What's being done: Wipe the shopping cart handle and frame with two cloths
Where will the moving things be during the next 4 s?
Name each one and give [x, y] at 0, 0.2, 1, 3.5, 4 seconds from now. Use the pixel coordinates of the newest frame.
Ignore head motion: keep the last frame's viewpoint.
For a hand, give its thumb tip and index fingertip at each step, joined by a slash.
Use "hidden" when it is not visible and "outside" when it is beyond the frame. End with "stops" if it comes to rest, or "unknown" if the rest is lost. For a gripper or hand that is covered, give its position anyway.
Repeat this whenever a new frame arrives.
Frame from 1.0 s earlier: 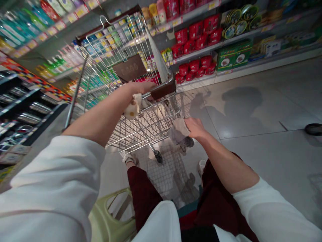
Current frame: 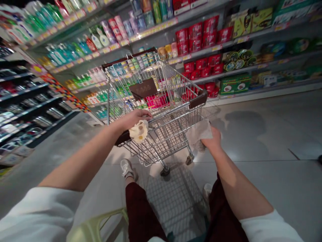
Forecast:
cream patterned cloth: [139, 131] [143, 132] [172, 117] [177, 124] [177, 122]
gray cloth: [199, 134] [185, 142] [186, 136] hidden hidden
left hand: [153, 120]/[151, 121] [156, 121]/[156, 122] [189, 104]/[186, 109] [195, 101]/[190, 111] [194, 101]/[187, 100]
right hand: [200, 131]/[199, 131] [184, 140]/[183, 137] [183, 139]/[182, 132] unknown

